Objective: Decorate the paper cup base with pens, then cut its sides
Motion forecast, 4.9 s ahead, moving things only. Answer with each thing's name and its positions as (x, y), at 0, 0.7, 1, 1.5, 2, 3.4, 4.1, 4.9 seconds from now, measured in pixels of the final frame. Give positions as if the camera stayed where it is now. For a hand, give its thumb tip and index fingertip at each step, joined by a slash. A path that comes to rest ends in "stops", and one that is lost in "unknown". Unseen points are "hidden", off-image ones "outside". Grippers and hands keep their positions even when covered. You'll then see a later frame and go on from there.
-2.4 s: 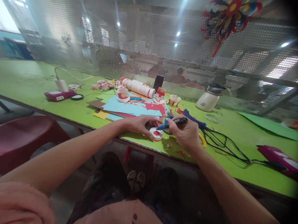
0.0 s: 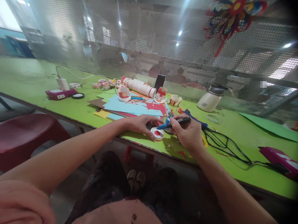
blue and black marker pen: (174, 123) (172, 124) (172, 125) (171, 124) (174, 123) (173, 124) (172, 124) (183, 119)
right hand: (171, 118)/(171, 122) (168, 119)/(170, 125) (167, 120)/(169, 126) (167, 119)/(169, 127) (171, 117)/(172, 124) (168, 119)/(171, 126) (166, 120)/(170, 127) (183, 112)/(183, 119)

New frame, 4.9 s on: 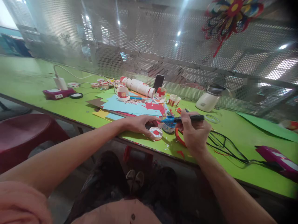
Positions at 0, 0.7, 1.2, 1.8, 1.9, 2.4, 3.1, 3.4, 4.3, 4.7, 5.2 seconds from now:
blue and black marker pen: (183, 119) (193, 112) (181, 115) (180, 116) (184, 115) (176, 119) (168, 124) (167, 123) (167, 125) (172, 123) (169, 123)
left hand: (156, 141)/(163, 126) (155, 141)/(164, 121) stops
right hand: (182, 112)/(182, 118) (194, 109)/(189, 109) (175, 113)/(176, 119) (174, 114)/(175, 120) (180, 112)/(180, 118) (173, 119)/(172, 118) (164, 122)/(164, 124) (163, 122)/(164, 124) (162, 124)/(163, 126) (168, 119)/(169, 123) (165, 121)/(166, 125)

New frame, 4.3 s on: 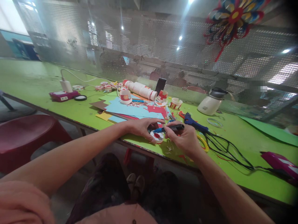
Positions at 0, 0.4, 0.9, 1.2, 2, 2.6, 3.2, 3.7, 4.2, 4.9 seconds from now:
right hand: (164, 127)/(164, 130) (170, 122)/(170, 127) (167, 125)/(167, 128) (166, 125)/(167, 128) (165, 126)/(166, 129) (170, 122)/(171, 130) (168, 124)/(168, 129) (167, 124)/(168, 129) (166, 126)/(168, 130) (168, 124)/(169, 129)

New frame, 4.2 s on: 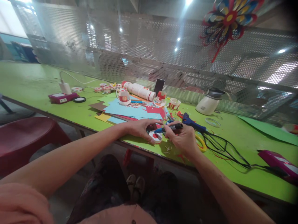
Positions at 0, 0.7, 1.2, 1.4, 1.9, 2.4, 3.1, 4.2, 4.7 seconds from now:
right hand: (164, 126)/(166, 131) (166, 124)/(167, 130) (166, 125)/(166, 129) (165, 125)/(166, 129) (165, 126)/(166, 130) (169, 122)/(170, 129) (166, 124)/(166, 129) (165, 125)/(165, 130) (168, 122)/(168, 129)

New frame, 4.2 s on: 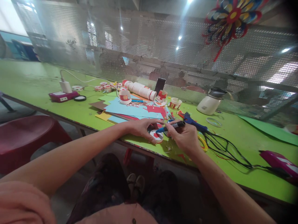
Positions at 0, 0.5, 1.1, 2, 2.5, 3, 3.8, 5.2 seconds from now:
blue and black marker pen: (170, 127) (174, 125) (172, 126) (192, 119) (184, 120) (185, 120) (173, 126) (171, 125)
right hand: (166, 124)/(166, 129) (169, 121)/(170, 128) (169, 122)/(169, 128) (190, 112)/(188, 121) (175, 118)/(176, 123) (178, 117)/(179, 125) (168, 125)/(170, 126) (167, 121)/(167, 126)

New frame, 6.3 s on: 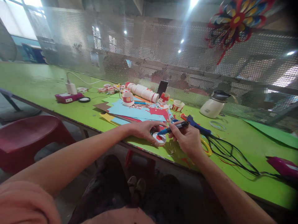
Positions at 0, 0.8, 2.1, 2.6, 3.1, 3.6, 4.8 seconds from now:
right hand: (169, 124)/(170, 130) (170, 125)/(171, 130) (169, 125)/(169, 129) (168, 126)/(169, 130) (175, 122)/(174, 128) (171, 123)/(172, 129) (169, 124)/(170, 134)

